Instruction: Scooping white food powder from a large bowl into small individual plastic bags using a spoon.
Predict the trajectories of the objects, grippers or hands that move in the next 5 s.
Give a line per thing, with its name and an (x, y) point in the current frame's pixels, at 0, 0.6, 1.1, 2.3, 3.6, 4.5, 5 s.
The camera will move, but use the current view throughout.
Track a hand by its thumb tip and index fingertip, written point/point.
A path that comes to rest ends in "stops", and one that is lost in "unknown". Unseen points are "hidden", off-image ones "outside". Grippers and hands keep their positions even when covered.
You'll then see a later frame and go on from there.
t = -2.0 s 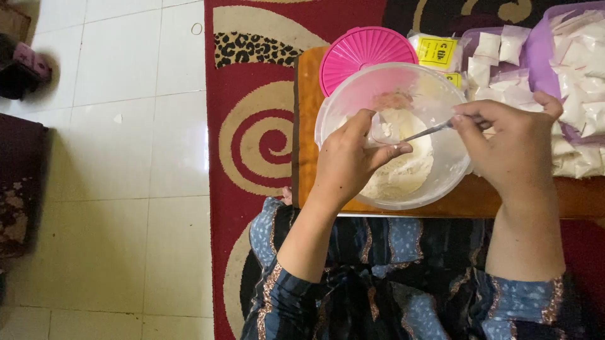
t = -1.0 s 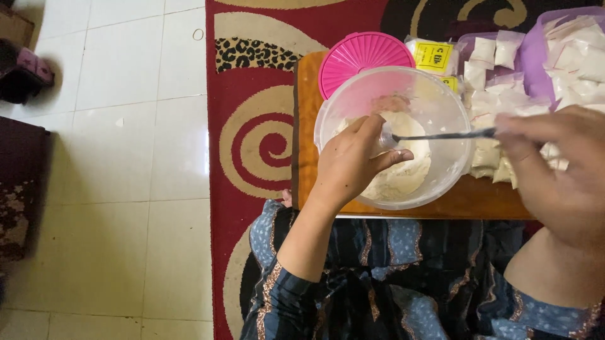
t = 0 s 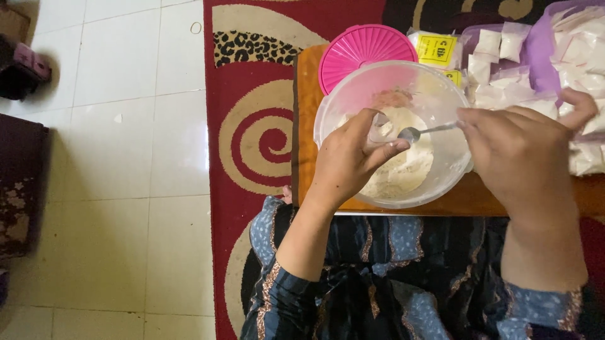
long metal spoon: (442, 127) (428, 134) (488, 114) (453, 148) hidden hidden hidden
small clear plastic zip bag: (380, 130) (381, 133) (383, 132) (382, 131) (386, 118) (396, 124) (392, 122)
left hand: (408, 149)/(382, 126) (409, 154)/(382, 127) (409, 155)/(380, 120) (406, 145)/(380, 126) (400, 137)/(376, 99) (384, 124)/(385, 113) (379, 119)/(381, 120)
right hand: (469, 114)/(464, 120) (455, 111)/(451, 118) (558, 92)/(557, 86) (528, 208)/(515, 187) (394, 137)/(404, 125) (414, 117)/(413, 121) (402, 117)/(402, 125)

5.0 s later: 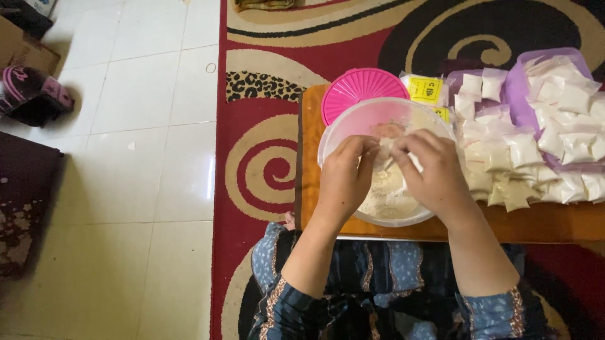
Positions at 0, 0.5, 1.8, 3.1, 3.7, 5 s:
small clear plastic zip bag: (385, 151) (386, 150) (386, 159) (386, 160) (386, 158) (527, 158)
left hand: (374, 148)/(375, 149) (372, 147)/(373, 147) (377, 158)/(380, 143) (369, 152)/(355, 154) (363, 150)/(352, 158) (368, 152)/(355, 150)
right hand: (393, 147)/(394, 153) (387, 153)/(394, 143) (397, 157)/(397, 143) (398, 154)/(404, 151) (413, 145)/(422, 134) (524, 173)/(549, 157)

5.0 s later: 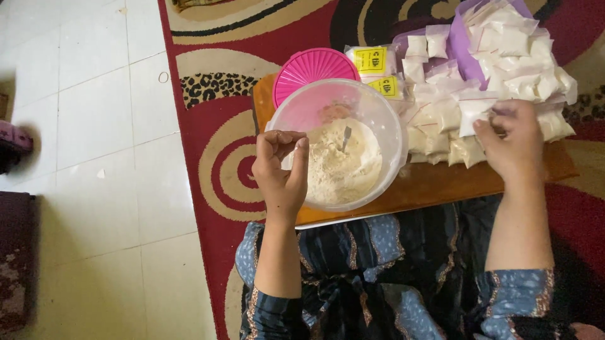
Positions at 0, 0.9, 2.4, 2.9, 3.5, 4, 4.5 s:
small clear plastic zip bag: (477, 113) (452, 111) stops
small clear plastic zip bag: hidden hidden (412, 90) (352, 128) (328, 144) (323, 149) (329, 143)
left hand: (304, 142)/(289, 143) (298, 138)/(290, 140) (299, 139)/(294, 143) (327, 148)/(313, 121) (311, 139)/(307, 128) (314, 141)/(307, 132) (315, 148)/(304, 127)
right hand: (478, 128)/(500, 107) (419, 124)/(420, 122) (429, 105)/(429, 96) (345, 144)/(348, 106) (341, 138)/(346, 115) (335, 145)/(328, 148) (355, 134)/(347, 149)

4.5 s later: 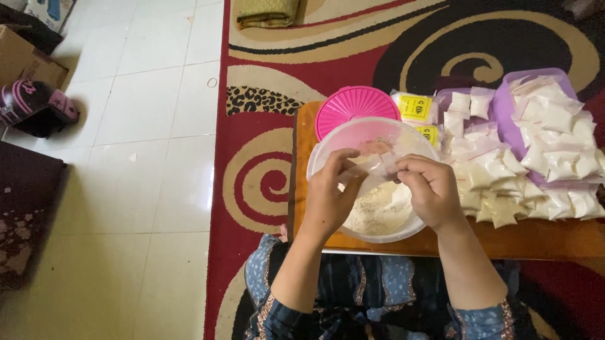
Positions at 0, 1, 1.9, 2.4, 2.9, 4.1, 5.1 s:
long metal spoon: hidden hidden hidden hidden hidden (384, 179) (407, 163)
small clear plastic zip bag: (375, 172) (378, 166) (375, 169) (372, 173) (371, 173) (355, 160) (357, 164)
left hand: (361, 174)/(356, 153) (376, 187)/(370, 147) (376, 182)/(370, 157) (379, 189)/(367, 167) (380, 189)/(366, 164) (376, 166)/(355, 150) (376, 168)/(355, 153)
right hand: (401, 169)/(390, 181) (396, 177)/(381, 176) (383, 183)/(375, 183) (372, 194)/(368, 179) (369, 198)/(376, 182) (390, 185)/(387, 178) (429, 153)/(419, 153)

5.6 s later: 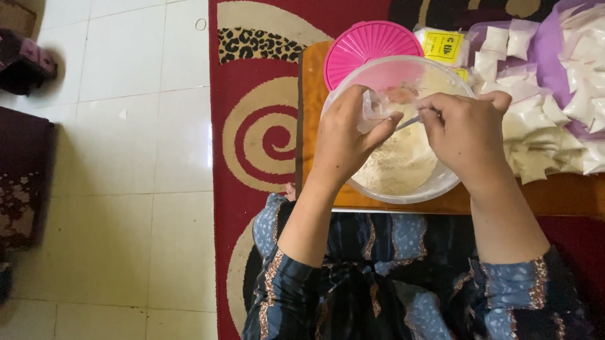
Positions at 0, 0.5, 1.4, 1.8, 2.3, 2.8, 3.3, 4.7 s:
long metal spoon: (410, 122) (456, 105) (436, 125) (460, 100) (415, 117) (420, 115) (458, 108) (444, 100)
small clear plastic zip bag: (374, 110) (384, 112) (387, 118) (377, 108) (380, 108) (380, 108) (387, 114) (379, 108)
left hand: (398, 116)/(373, 98) (405, 126)/(378, 106) (405, 130)/(388, 101) (402, 114)/(379, 101) (404, 122)/(377, 107) (406, 121)/(373, 114) (411, 130)/(376, 116) (402, 118)/(380, 107)
right hand: (423, 109)/(420, 108) (499, 84)/(487, 78) (489, 134)/(476, 134) (516, 82)/(500, 88) (427, 113)/(426, 107) (435, 106)/(434, 103) (502, 92)/(501, 85) (482, 94)/(475, 87)

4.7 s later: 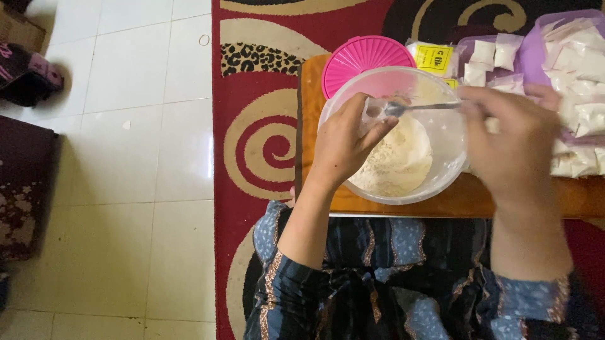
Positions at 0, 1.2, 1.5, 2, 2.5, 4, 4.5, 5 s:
long metal spoon: (435, 106) (414, 118) (451, 107) (471, 107) (432, 129) (423, 119) (478, 102) (429, 130)
small clear plastic zip bag: (374, 112) (376, 115) (383, 121) (390, 126) (383, 120) (375, 117) (384, 126) (381, 121)
left hand: (395, 121)/(375, 111) (399, 127)/(371, 122) (401, 137)/(374, 123) (398, 147)/(381, 116) (400, 136)/(379, 116) (399, 130)/(368, 125) (398, 145)/(380, 113) (399, 140)/(380, 108)
right hand: (469, 100)/(462, 93) (428, 109)/(425, 99) (497, 88)/(494, 77) (529, 88)/(529, 72) (473, 135)/(473, 141) (450, 105)/(446, 95) (539, 86)/(540, 76) (478, 134)/(470, 141)

